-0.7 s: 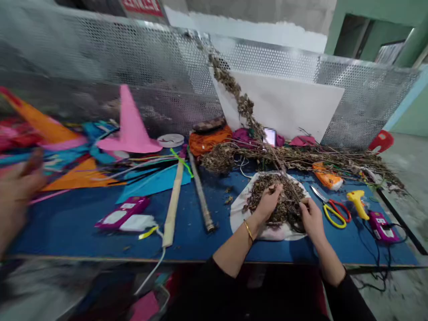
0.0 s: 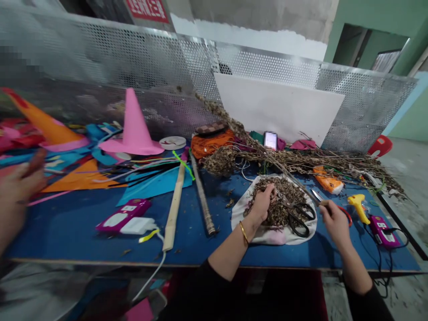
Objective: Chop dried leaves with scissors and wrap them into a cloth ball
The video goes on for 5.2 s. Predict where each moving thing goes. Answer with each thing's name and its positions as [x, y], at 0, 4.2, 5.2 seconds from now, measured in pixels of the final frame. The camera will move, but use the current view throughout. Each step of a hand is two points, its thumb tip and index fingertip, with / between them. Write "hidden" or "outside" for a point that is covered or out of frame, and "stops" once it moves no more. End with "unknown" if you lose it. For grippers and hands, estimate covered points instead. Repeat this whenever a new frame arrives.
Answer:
clump of dried leaves: [274, 192] hidden [268, 202]
right hand: [321, 207]/[319, 209] [274, 196]/[275, 178] [282, 185]/[284, 179]

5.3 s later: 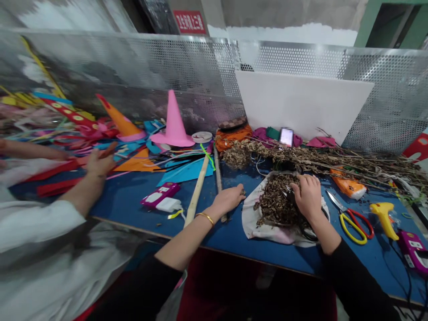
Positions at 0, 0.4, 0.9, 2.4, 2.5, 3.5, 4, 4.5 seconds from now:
black-handled scissors: [307, 231] [307, 231] [307, 231] [304, 191] [301, 192] [298, 200] stops
left hand: [243, 195]/[242, 193] [257, 205]/[256, 202] [258, 212]/[259, 211] [275, 176]/[271, 192] [275, 176]/[270, 193] [285, 190]/[284, 177] [287, 196]/[286, 189] [281, 189]/[283, 187]
right hand: [293, 184]/[296, 177] [292, 184]/[295, 179] [292, 184]/[295, 180] [298, 198]/[300, 189] [296, 198]/[299, 189] [297, 214]/[299, 197] [295, 213]/[297, 201] [297, 210]/[298, 199]

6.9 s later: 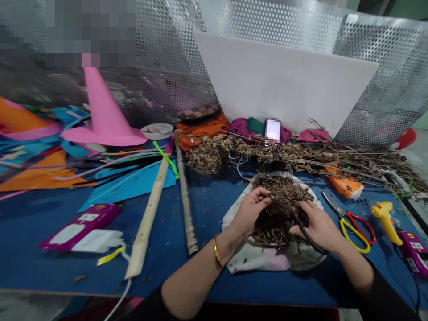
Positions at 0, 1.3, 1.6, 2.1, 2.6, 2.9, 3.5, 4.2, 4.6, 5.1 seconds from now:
left hand: [275, 199]/[269, 196] [279, 205]/[273, 202] [280, 205]/[275, 204] [278, 202]/[273, 198] [274, 198]/[271, 192] [274, 198]/[272, 191] [275, 202]/[270, 199] [278, 205]/[273, 202] [274, 198]/[268, 195] [270, 194]/[269, 191]
right hand: [290, 228]/[294, 207] [287, 227]/[293, 216] [287, 227]/[293, 219] [291, 223]/[294, 212] [288, 227]/[293, 208] [288, 225]/[293, 208] [287, 226]/[293, 214] [287, 225]/[294, 218] [291, 228]/[293, 210] [289, 225]/[293, 210]

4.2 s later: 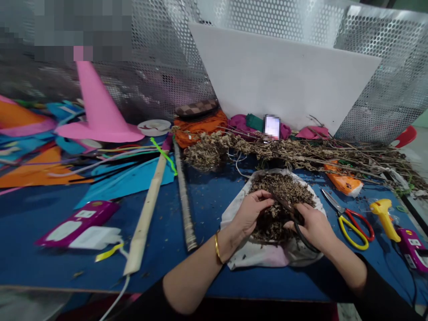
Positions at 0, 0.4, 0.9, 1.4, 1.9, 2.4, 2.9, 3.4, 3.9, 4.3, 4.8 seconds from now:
left hand: [277, 202]/[272, 199] [274, 195]/[267, 192] [270, 191]/[268, 188] [273, 196]/[269, 190] [274, 200]/[268, 195] [276, 203]/[271, 198] [277, 200]/[270, 197] [272, 196]/[267, 191] [275, 199]/[271, 194] [275, 200]/[270, 197] [277, 203]/[272, 199]

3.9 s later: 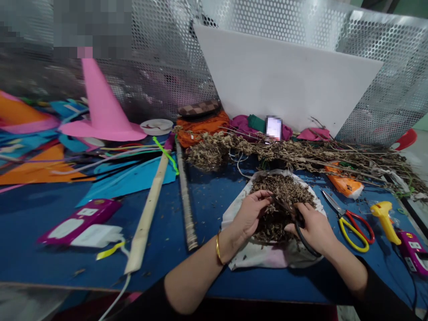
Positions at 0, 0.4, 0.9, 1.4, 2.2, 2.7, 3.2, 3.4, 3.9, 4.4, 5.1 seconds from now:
right hand: [287, 223]/[293, 211] [286, 224]/[293, 216] [287, 224]/[293, 216] [290, 221]/[296, 218] [288, 223]/[294, 216] [287, 224]/[294, 218] [290, 222]/[294, 211] [288, 227]/[294, 211] [287, 222]/[295, 208] [287, 224]/[295, 220] [287, 223]/[294, 220]

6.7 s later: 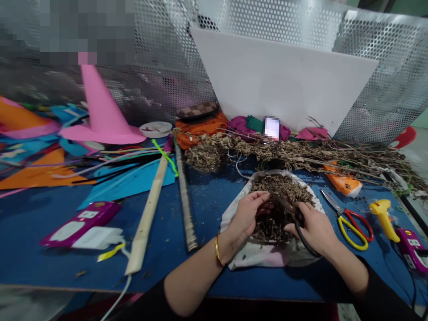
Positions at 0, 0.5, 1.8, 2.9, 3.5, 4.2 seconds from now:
clump of dried leaves: [270, 206] [272, 206] [272, 205] [272, 204] [276, 217] [270, 203]
left hand: [271, 196]/[269, 195] [273, 197]/[272, 195] [274, 200]/[270, 192] [275, 201]/[270, 192] [281, 229]/[271, 221] [272, 196]/[271, 194]
right hand: [287, 223]/[294, 209] [288, 220]/[296, 210] [287, 222]/[295, 217] [287, 223]/[294, 219] [290, 218]/[298, 205] [289, 224]/[295, 207]

